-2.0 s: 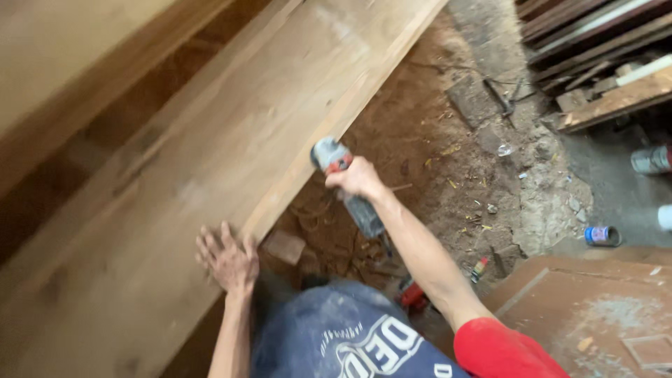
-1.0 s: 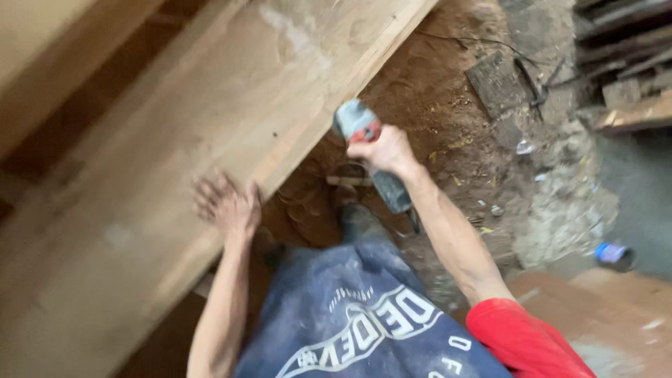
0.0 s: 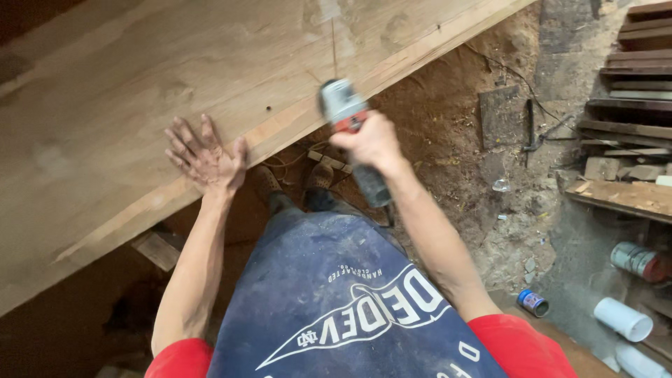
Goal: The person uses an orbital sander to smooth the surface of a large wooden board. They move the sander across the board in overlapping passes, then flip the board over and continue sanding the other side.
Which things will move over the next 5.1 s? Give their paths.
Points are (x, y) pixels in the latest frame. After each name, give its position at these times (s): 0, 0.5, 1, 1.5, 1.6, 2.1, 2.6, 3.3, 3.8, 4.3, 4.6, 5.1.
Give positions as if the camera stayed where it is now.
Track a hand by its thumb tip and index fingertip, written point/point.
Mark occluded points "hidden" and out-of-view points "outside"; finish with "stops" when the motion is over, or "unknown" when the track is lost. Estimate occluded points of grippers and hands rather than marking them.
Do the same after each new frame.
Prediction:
grey and red power sander: (355, 141) (398, 111) (342, 126) (424, 75) (419, 63) (329, 32) outside (414, 40) (434, 10) (376, 21) (360, 102) (359, 123)
left hand: (241, 142)/(203, 115) (239, 136)/(207, 110) (241, 135)/(210, 110) (243, 136)/(211, 106) (246, 134)/(211, 100) (255, 108)/(220, 70) (256, 107)/(218, 69) (238, 98)/(209, 65) (244, 100)/(216, 67) (248, 104)/(219, 81) (255, 107)/(230, 85) (251, 96)/(227, 72)
right hand: (338, 140)/(352, 130) (383, 106)/(394, 103) (326, 129)/(337, 115) (402, 60)/(412, 56) (398, 45)/(410, 42) (302, 15)/(313, 12) outside (393, 18)/(402, 15) outside (351, 12)/(360, 11) (338, 93)/(350, 85) (348, 103)/(354, 94)

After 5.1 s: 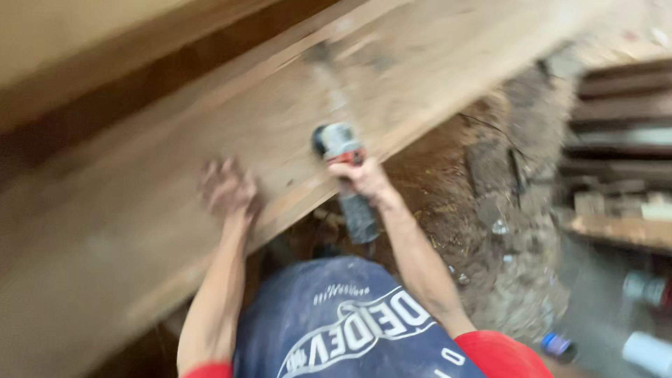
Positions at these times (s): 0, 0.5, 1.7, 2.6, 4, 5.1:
grey and red power sander: (348, 181) (404, 195) (462, 202) (444, 149) (449, 158) (469, 172)
large wooden board: (304, 131) (304, 131) (325, 98) (353, 133) (349, 163) (367, 140)
left hand: (250, 176)/(228, 161) (317, 200)/(320, 171) (215, 86)/(174, 40) (291, 64)/(254, 81) (287, 86)/(257, 97) (485, 173)/(450, 159)
right hand: (335, 166)/(338, 157) (430, 181)/(400, 175) (484, 203)/(457, 178) (478, 144)/(432, 123) (479, 153)/(431, 136) (488, 169)/(448, 150)

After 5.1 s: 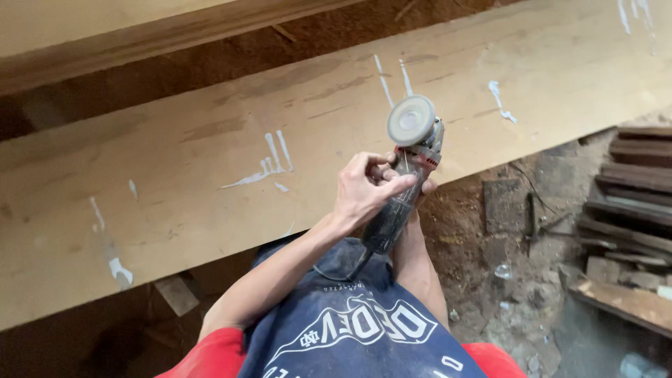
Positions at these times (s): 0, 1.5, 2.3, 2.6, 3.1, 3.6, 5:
grey and red power sander: (404, 181) (339, 186) (319, 202) (325, 197) (338, 198) (331, 174) (322, 199)
left hand: (409, 181)/(387, 163) (362, 243)/(340, 221) (258, 230)/(250, 220) (243, 200)/(217, 180) (240, 198)/(214, 179) (241, 200)/(217, 182) (233, 199)/(214, 183)
right hand: (428, 184)/(392, 156) (350, 179)/(336, 179) (301, 199)/(315, 198) (309, 189)/(324, 188) (321, 193)/(337, 189) (314, 172)/(327, 165) (304, 200)/(316, 191)

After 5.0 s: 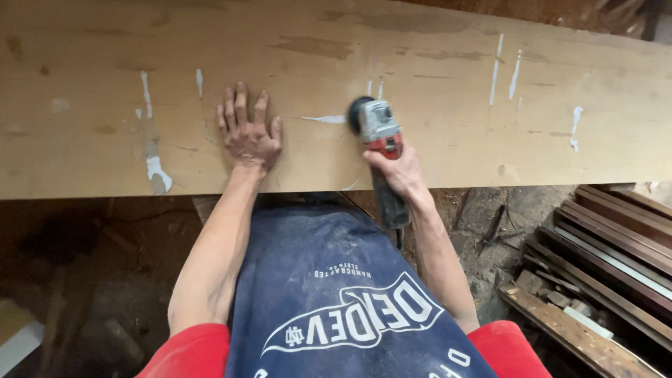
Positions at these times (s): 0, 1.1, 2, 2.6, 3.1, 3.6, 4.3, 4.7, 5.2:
grey and red power sander: (384, 160) (382, 169) (397, 142) (408, 129) (395, 174) (391, 183) (355, 152) (396, 147) (393, 187)
right hand: (369, 155)/(376, 147) (365, 166)/(376, 152) (387, 131)/(397, 123) (393, 115)/(403, 112) (382, 173)/(394, 160) (376, 182)/(386, 171) (338, 153)/(353, 138) (382, 138)/(392, 133) (376, 188)/(389, 170)

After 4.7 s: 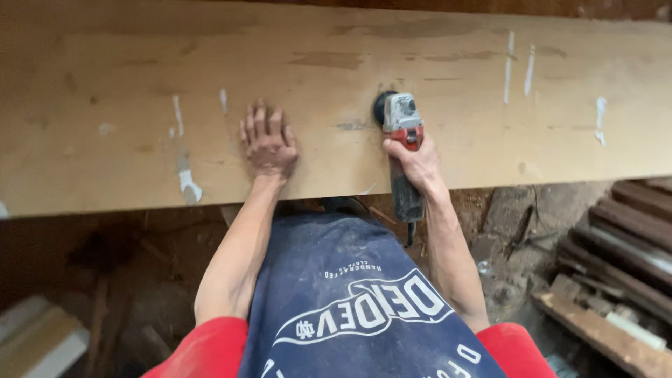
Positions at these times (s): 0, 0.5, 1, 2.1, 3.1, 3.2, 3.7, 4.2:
grey and red power sander: (403, 153) (404, 192) (403, 218) (365, 172) (292, 113) (289, 127) (273, 132) (306, 162)
left hand: (291, 128)/(280, 109) (288, 133)/(277, 115) (287, 131)/(276, 111) (268, 145)/(227, 127) (236, 143)/(206, 120) (236, 143)/(207, 120) (232, 144)/(205, 122) (220, 143)/(202, 123)
right hand: (389, 145)/(399, 140) (387, 193)/(398, 176) (388, 222)/(406, 204) (345, 163)/(355, 153) (267, 106)/(279, 98) (264, 121)/(275, 108) (255, 131)/(266, 115) (282, 170)/(299, 148)

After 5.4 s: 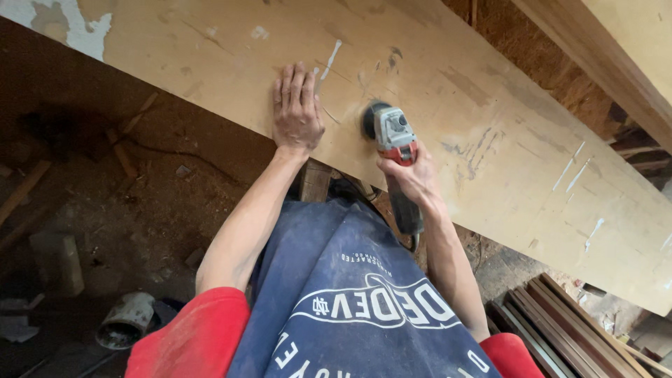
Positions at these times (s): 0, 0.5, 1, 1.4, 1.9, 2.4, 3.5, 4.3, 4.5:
grey and red power sander: (398, 167) (383, 180) (379, 172) (403, 137) (397, 152) (401, 183) (376, 177) (376, 190) (365, 195)
left hand: (315, 97)/(309, 70) (319, 98)/(308, 71) (314, 99)/(307, 72) (297, 86)/(291, 62) (298, 79)/(288, 51) (309, 70)/(305, 44) (334, 102)/(343, 72) (326, 95)/(342, 70) (335, 90)/(343, 66)
right hand: (378, 162)/(391, 148) (372, 178)/(389, 160) (364, 167)/(382, 152) (386, 125)/(393, 115) (383, 141)/(396, 126) (393, 167)/(399, 163) (377, 161)/(382, 166) (364, 176)/(373, 173) (363, 185)/(373, 184)

